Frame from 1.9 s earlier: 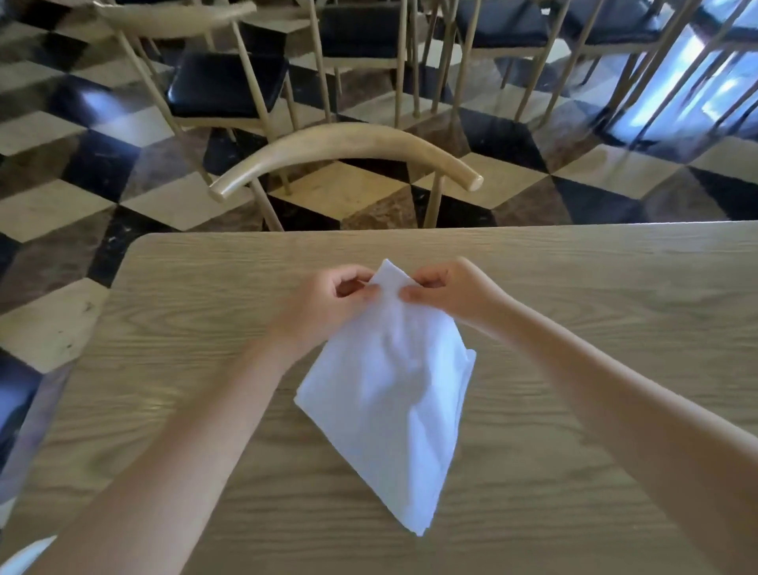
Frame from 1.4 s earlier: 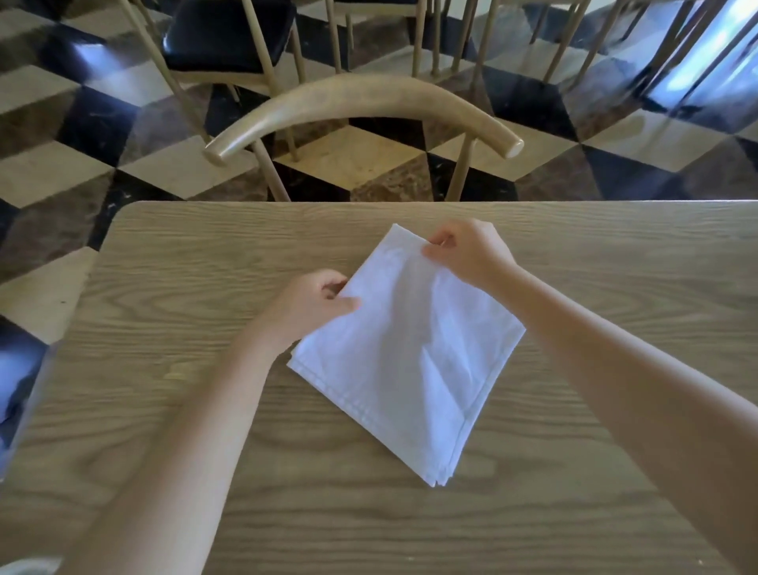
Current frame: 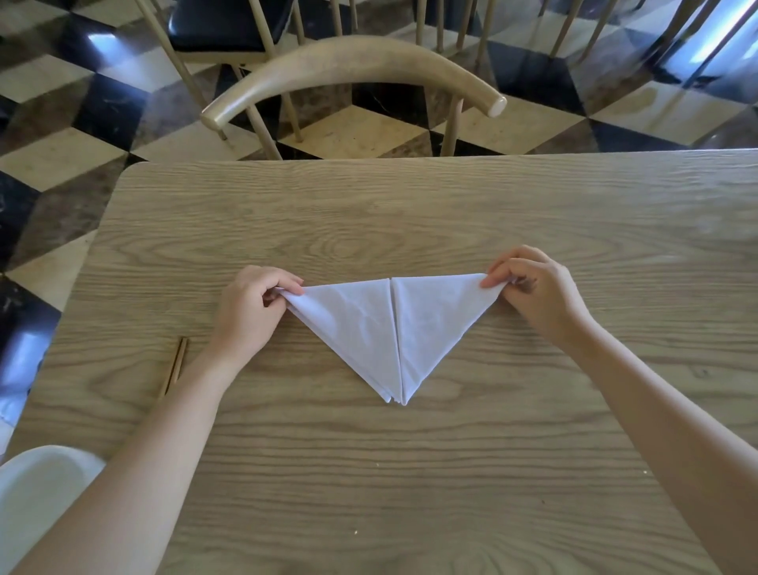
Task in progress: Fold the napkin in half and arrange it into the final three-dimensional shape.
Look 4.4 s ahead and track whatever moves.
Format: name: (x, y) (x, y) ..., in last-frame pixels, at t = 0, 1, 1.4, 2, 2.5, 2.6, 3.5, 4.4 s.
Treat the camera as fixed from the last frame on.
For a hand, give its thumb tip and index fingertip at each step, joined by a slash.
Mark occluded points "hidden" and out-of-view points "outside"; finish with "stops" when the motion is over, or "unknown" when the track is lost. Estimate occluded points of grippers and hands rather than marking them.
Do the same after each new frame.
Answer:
white cloth napkin: (396, 326) (388, 321) (389, 321) (392, 325) (388, 327) (388, 326) (393, 327) (370, 340)
left hand: (272, 301)/(300, 294) (426, 386)/(404, 338) (432, 378)/(412, 338) (263, 293)/(288, 282) (304, 274)/(320, 249) (364, 299)/(360, 265) (387, 305)/(396, 301) (377, 322)/(382, 305)
right hand: (510, 292)/(483, 289) (413, 324)/(403, 293) (466, 284)/(465, 244) (399, 401)/(390, 387) (387, 404)/(381, 388) (389, 411)/(381, 389) (394, 369)/(409, 335) (401, 336)/(392, 339)

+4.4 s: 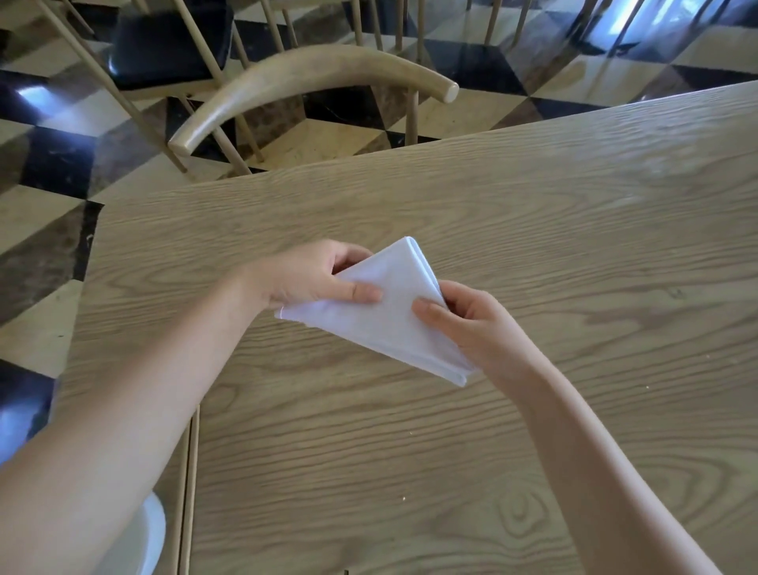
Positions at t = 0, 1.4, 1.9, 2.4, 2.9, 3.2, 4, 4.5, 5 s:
white cloth napkin: (385, 314) (361, 334) (367, 332) (366, 333) (376, 345) (362, 345) (374, 359) (376, 334) (388, 350)
left hand: (389, 295)/(389, 282) (298, 364)/(308, 329) (327, 343)/(330, 347) (323, 349)/(319, 343) (348, 356)/(349, 356) (356, 355)/(343, 359) (345, 357)/(352, 352) (354, 327)/(353, 305) (374, 281)/(372, 289)
right hand: (413, 304)/(404, 310) (444, 345)/(453, 342) (448, 355)/(455, 348) (413, 335)/(419, 338) (388, 349)/(386, 321) (375, 335)/(373, 335) (380, 349)/(392, 353) (375, 333)/(384, 308) (367, 300)/(406, 322)

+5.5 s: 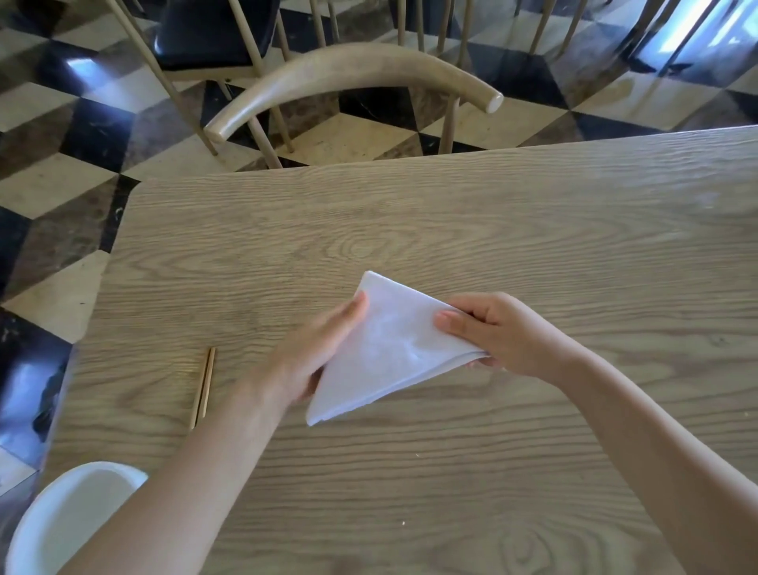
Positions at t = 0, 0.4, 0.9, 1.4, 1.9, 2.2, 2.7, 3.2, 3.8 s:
white cloth napkin: (388, 344) (414, 337) (362, 342) (258, 398) (272, 442) (269, 461) (287, 453) (286, 456) (270, 470)
left hand: (379, 294)/(400, 315) (374, 398)/(387, 391) (297, 390)/(307, 390) (302, 445)/(248, 394) (256, 487)/(258, 510) (272, 551)/(258, 566) (269, 558)/(242, 529) (275, 558)/(255, 550) (266, 567)/(250, 541)
right hand: (432, 315)/(446, 339) (468, 326)/(464, 335) (429, 348)/(437, 354) (339, 446)/(333, 472) (278, 566)/(275, 519) (294, 406)/(269, 379) (321, 407)/(328, 395) (331, 356)/(328, 369) (305, 349)/(296, 374)

